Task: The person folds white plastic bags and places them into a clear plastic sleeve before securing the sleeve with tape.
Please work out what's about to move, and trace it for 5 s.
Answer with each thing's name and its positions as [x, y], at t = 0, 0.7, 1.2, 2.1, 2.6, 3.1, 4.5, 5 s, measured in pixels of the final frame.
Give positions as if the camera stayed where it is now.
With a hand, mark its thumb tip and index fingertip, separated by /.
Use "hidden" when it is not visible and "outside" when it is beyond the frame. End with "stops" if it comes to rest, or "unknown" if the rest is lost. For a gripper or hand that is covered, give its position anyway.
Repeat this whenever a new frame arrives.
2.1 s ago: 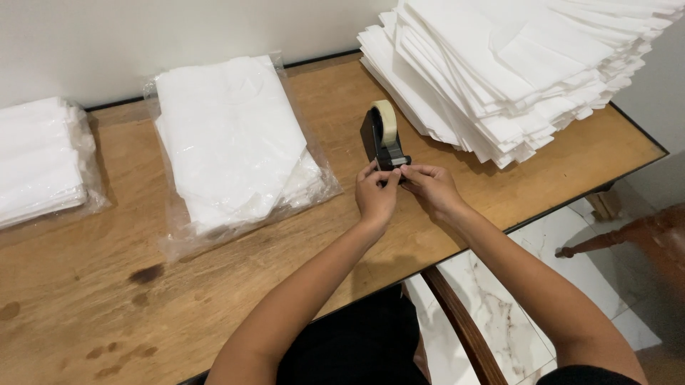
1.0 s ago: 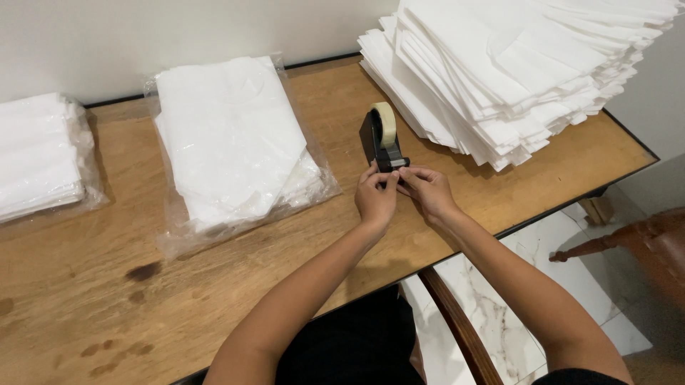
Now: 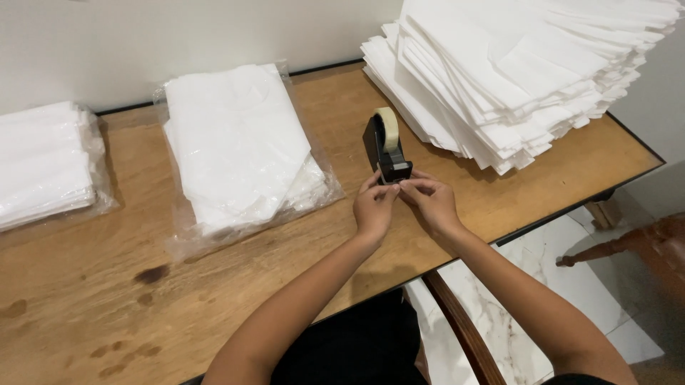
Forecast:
strip of clear tape: [399, 185] [343, 211] [244, 251] [212, 205] [189, 139] [167, 155] [202, 201] [199, 206]
left hand: [397, 186]/[396, 187] [341, 211]/[338, 214] [242, 253]/[242, 253] [196, 239]/[171, 222] [192, 220]/[192, 219] [192, 215]/[191, 220] [195, 210]/[195, 209] [194, 210]/[194, 208]
right hand: [399, 183]/[400, 181] [347, 212]/[347, 198] [251, 250]/[237, 230] [230, 217]/[221, 222] [217, 216]/[199, 151] [205, 218]/[176, 163] [205, 198]/[214, 197] [202, 205]/[212, 197]

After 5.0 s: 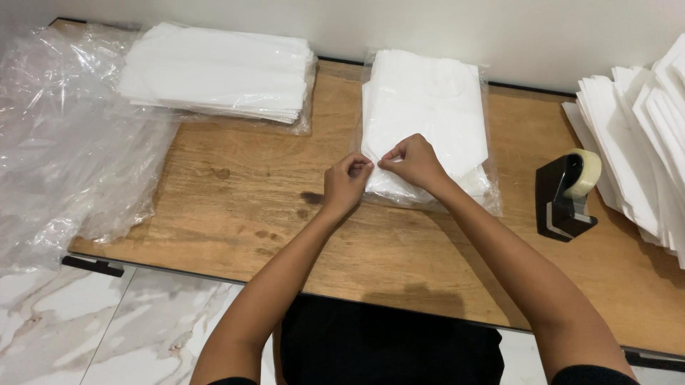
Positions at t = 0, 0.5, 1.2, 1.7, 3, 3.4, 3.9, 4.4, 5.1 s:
clear plastic sleeve of white bags: [426, 128] [426, 128] [426, 128] [426, 128] [426, 128] [428, 132] [405, 153] [418, 158] [411, 169]
left hand: [373, 165]/[372, 163] [372, 165]/[372, 161] [380, 166]/[374, 162] [380, 164]/[371, 158] [373, 174]/[379, 168] [393, 184]/[379, 164] [469, 255]/[445, 223] [385, 167]/[366, 148] [398, 131]/[382, 110]
right hand: [380, 164]/[386, 161] [377, 165]/[386, 159] [399, 156]/[388, 156] [392, 166]/[392, 157] [394, 182]/[391, 164] [427, 211]/[448, 189] [470, 181]/[490, 182] [482, 170]/[492, 148] [410, 137]/[430, 116]

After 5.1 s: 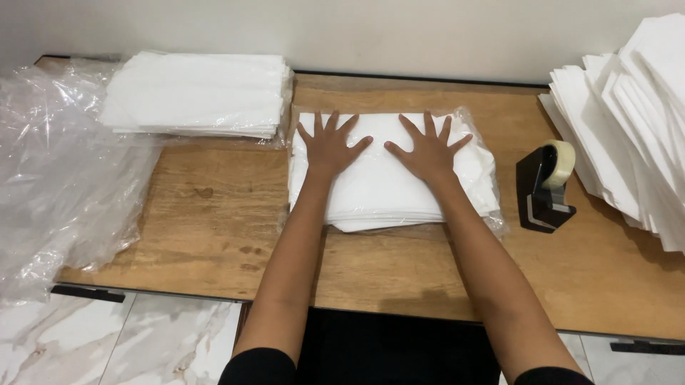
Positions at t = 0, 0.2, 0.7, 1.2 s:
left hand: [372, 135]/[356, 116] [372, 136]/[356, 118] [372, 136]/[356, 119] [320, 146]/[291, 141]
right hand: [383, 140]/[403, 117] [383, 140]/[402, 118] [384, 140]/[402, 118] [452, 133]/[482, 114]

